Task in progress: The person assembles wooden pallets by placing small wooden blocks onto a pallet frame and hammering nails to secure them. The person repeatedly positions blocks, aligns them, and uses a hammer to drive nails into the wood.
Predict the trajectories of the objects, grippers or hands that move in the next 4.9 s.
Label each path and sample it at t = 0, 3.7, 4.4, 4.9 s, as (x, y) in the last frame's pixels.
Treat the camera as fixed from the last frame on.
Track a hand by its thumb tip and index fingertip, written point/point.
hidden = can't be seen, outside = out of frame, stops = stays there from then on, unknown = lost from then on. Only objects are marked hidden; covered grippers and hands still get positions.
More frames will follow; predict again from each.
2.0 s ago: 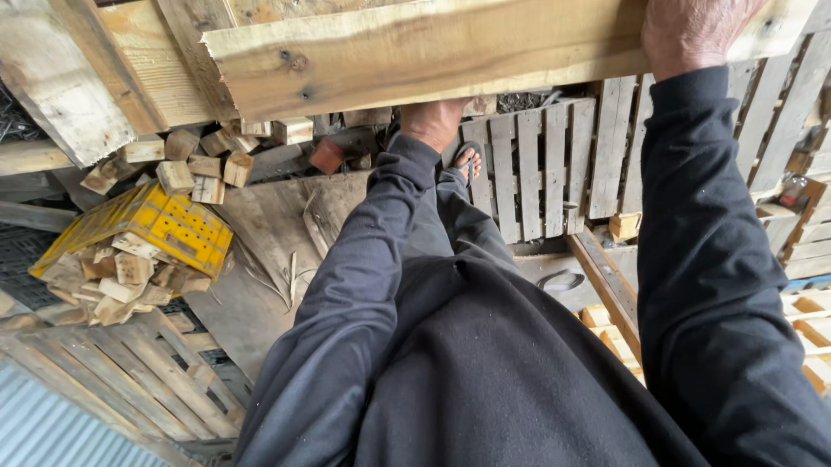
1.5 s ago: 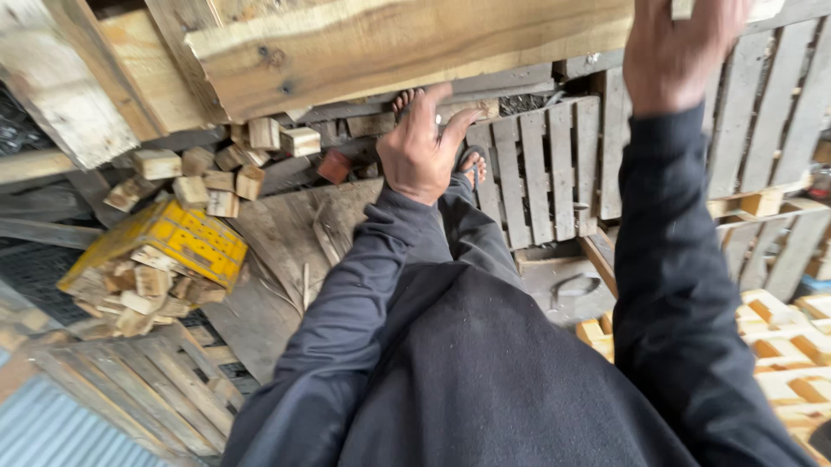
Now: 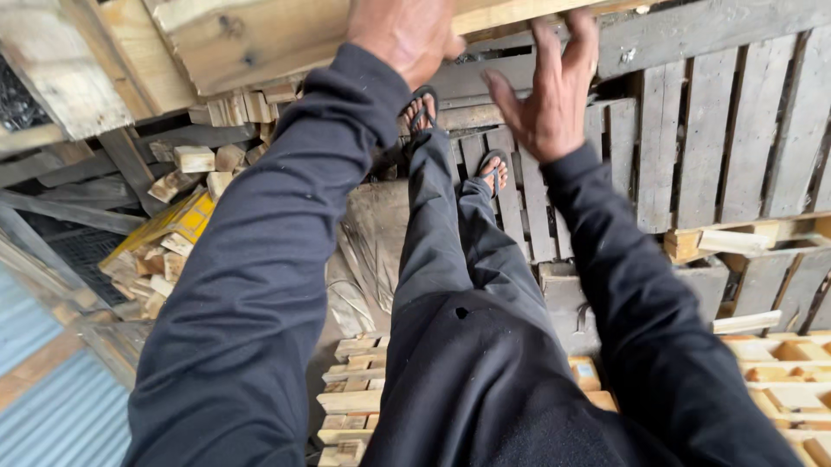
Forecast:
long knotted wooden plank: (465, 10) outside outside outside
black-handled claw hammer: hidden (604, 100) (580, 82) (744, 46)
left hand: (462, 44)/(436, 15) outside outside unknown
right hand: (495, 80)/(537, 21) (542, 187)/(566, 181) (544, 181)/(552, 177) (611, 203)/(609, 169)

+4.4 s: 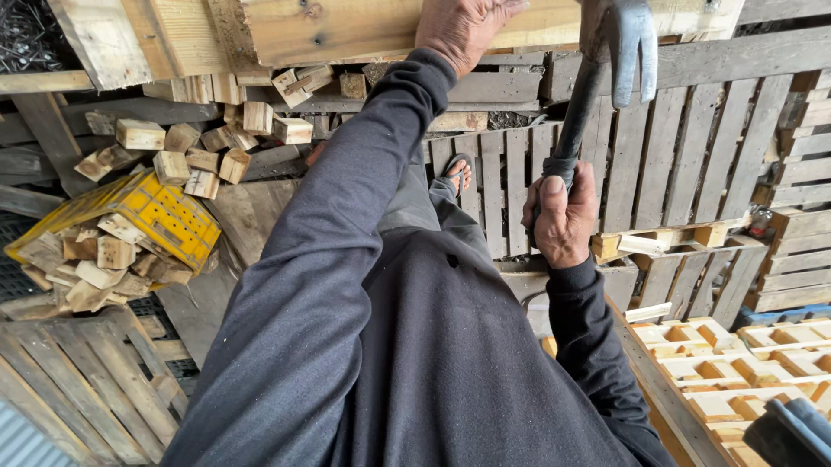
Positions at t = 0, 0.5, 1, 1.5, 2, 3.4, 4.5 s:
long knotted wooden plank: (509, 26) (509, 14) (510, 0) outside outside (501, 7) (501, 7)
black-handled claw hammer: (580, 110) (694, 103) (811, 178) outside hidden (578, 94) (540, 115)
right hand: (552, 178)/(551, 177) (614, 191)/(605, 170) (711, 217)/(683, 160) outside outside (560, 152)/(545, 167) (526, 167)/(515, 186)

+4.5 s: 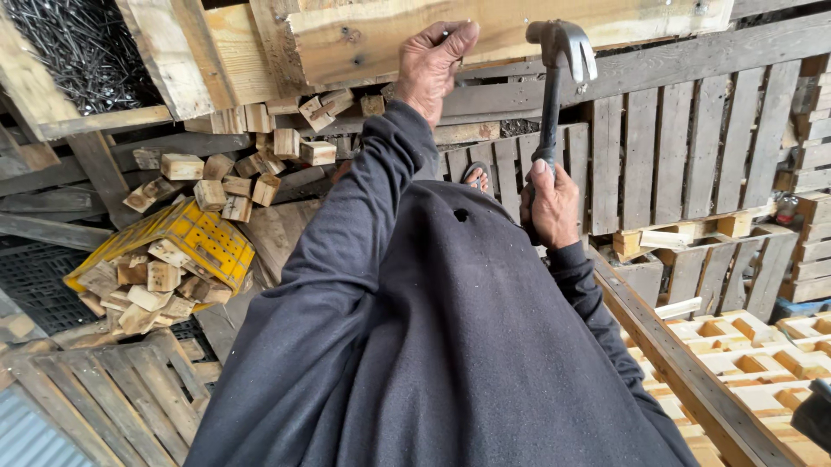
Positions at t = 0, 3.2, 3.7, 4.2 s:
black-handled claw hammer: (551, 114) (619, 135) (828, 193) (636, 122)
right hand: (541, 161)/(532, 181) (659, 135)/(633, 131) (691, 144)/(671, 138) (578, 172)/(578, 165)

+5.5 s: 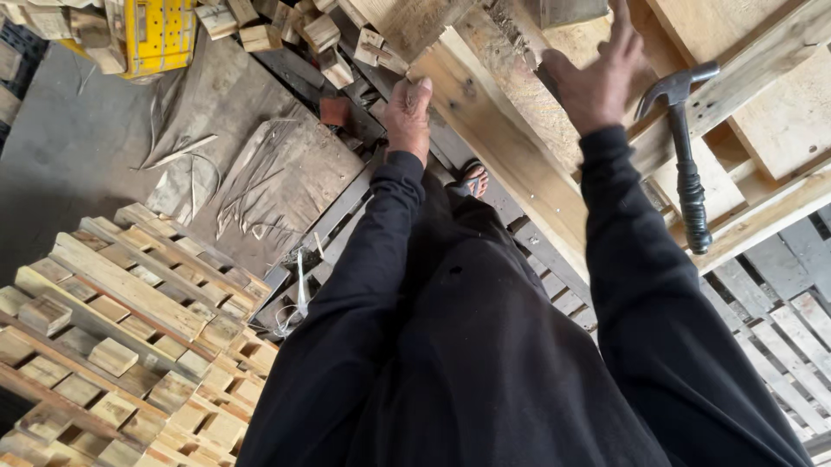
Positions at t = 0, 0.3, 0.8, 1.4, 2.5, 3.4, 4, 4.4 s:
long knotted wooden plank: (535, 175) (529, 179) (519, 175) (516, 184) (513, 191) (522, 172) (557, 161) (560, 154)
weathered wooden block: (571, 10) (571, 10) (564, 16) (515, 52) (494, 64) (511, 65) (492, 75) (478, 83)
handful of nails: hidden (410, 97) (412, 111) (393, 126) (390, 126) (405, 109) hidden hidden
left hand: (426, 80)/(426, 77) (430, 92)/(424, 95) (435, 103)/(432, 107) (414, 120)/(412, 120) (412, 119)/(410, 122) (428, 105)/(429, 108) (484, 124)/(444, 48) (500, 115)/(442, 50)
right hand: (556, 61)/(629, 4) (588, 32)/(609, 18) (562, 11)/outside (504, 99)/(550, 34) (540, 63)/(462, 47) (529, 83)/(544, 57) (523, 71)/(525, 63) (537, 63)/(543, 63)

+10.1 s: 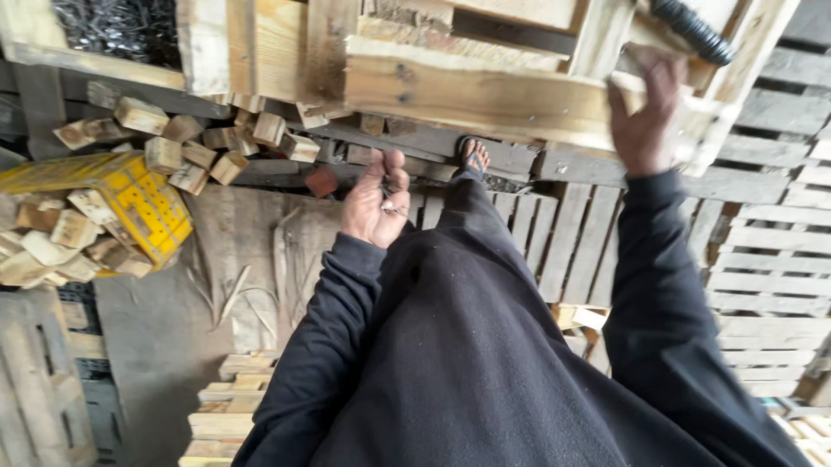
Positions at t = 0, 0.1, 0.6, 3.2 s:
black-handled claw hammer: (669, 10) outside outside (454, 145)
handful of nails: (388, 195) (420, 189) (436, 163) hidden
left hand: (370, 155)/(385, 154) (399, 146)/(415, 148) (417, 133)/(431, 137) (369, 29)/(356, 44)
right hand: (613, 92)/(627, 54) (656, 48)/(676, 15) (683, 25)/(697, 14) (466, 195)/(471, 202)

